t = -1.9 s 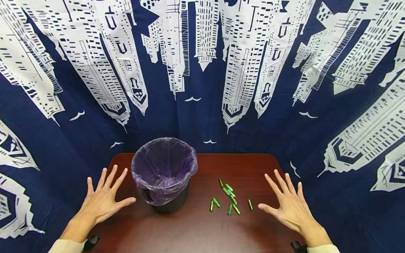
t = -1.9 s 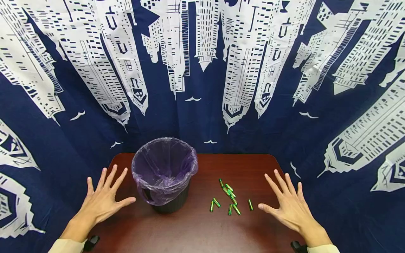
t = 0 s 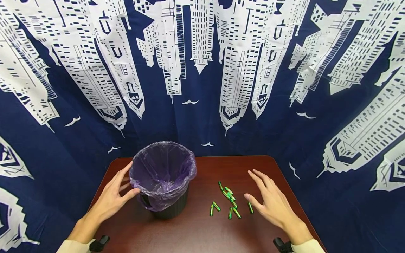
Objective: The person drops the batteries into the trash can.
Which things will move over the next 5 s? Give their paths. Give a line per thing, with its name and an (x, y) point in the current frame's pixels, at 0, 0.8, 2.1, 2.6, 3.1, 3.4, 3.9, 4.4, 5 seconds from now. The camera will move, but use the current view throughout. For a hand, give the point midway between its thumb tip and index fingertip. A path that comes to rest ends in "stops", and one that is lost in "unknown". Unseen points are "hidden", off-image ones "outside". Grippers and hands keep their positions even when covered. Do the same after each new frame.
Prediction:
black trash can with purple liner: (163, 179) (175, 178) stops
left hand: (140, 176) (153, 175) (160, 165) (160, 165) unknown
right hand: (251, 182) (218, 182) (209, 182) (218, 193) (221, 203) stops

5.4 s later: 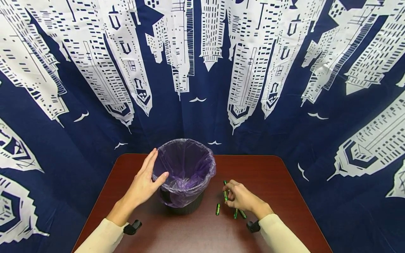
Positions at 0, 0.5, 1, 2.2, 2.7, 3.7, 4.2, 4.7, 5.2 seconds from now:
green and gold battery: (226, 196) (228, 176) (221, 155) (183, 159) (174, 185) stops
right hand: (229, 197) (231, 178) (223, 157) (185, 152) (192, 154) (215, 161) (220, 169) (223, 184) (223, 199)

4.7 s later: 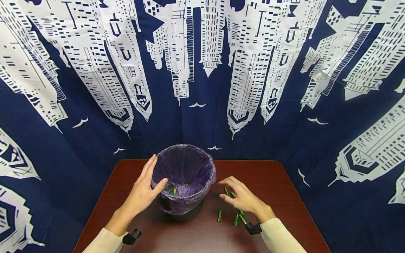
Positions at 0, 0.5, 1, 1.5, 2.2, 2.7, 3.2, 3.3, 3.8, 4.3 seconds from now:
green and gold battery: (220, 216) (220, 216) (220, 216) (218, 216) (218, 215) (220, 202) (222, 187) (222, 185) (220, 174) (212, 168)
right hand: (223, 190) (223, 205) (220, 215) (221, 217) (221, 215) (223, 202) (226, 187) (225, 185) (224, 174) (215, 168)

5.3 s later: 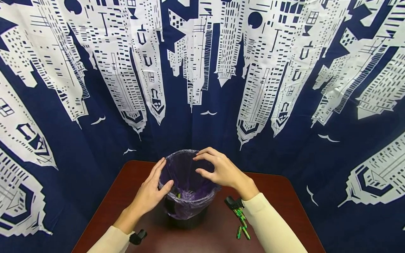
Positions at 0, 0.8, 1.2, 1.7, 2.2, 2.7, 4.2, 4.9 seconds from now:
right hand: (200, 166) (204, 171) (212, 172) (221, 176) (237, 181) (251, 192) (265, 227) (267, 228)

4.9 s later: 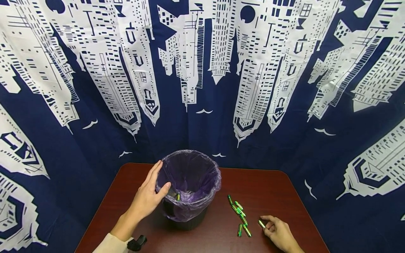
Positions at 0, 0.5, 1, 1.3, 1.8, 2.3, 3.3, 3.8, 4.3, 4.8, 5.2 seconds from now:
green and gold battery: (262, 224) (259, 223) (260, 213) (259, 203) (254, 189) (246, 178) (226, 159) (211, 151) (196, 149) (186, 151) (191, 195)
right hand: (266, 225) (263, 224) (263, 215) (263, 206) (259, 192) (252, 181) (232, 162) (217, 153) (202, 151) (193, 150) (196, 151)

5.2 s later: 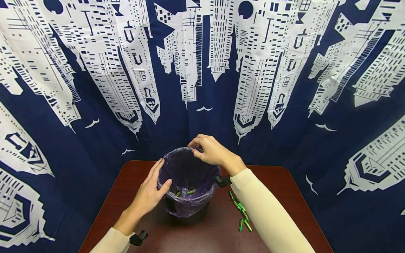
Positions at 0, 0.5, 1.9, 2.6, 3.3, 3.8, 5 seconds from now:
right hand: (196, 149) (198, 150) (222, 154) (232, 166) (234, 184) (233, 193) (232, 195)

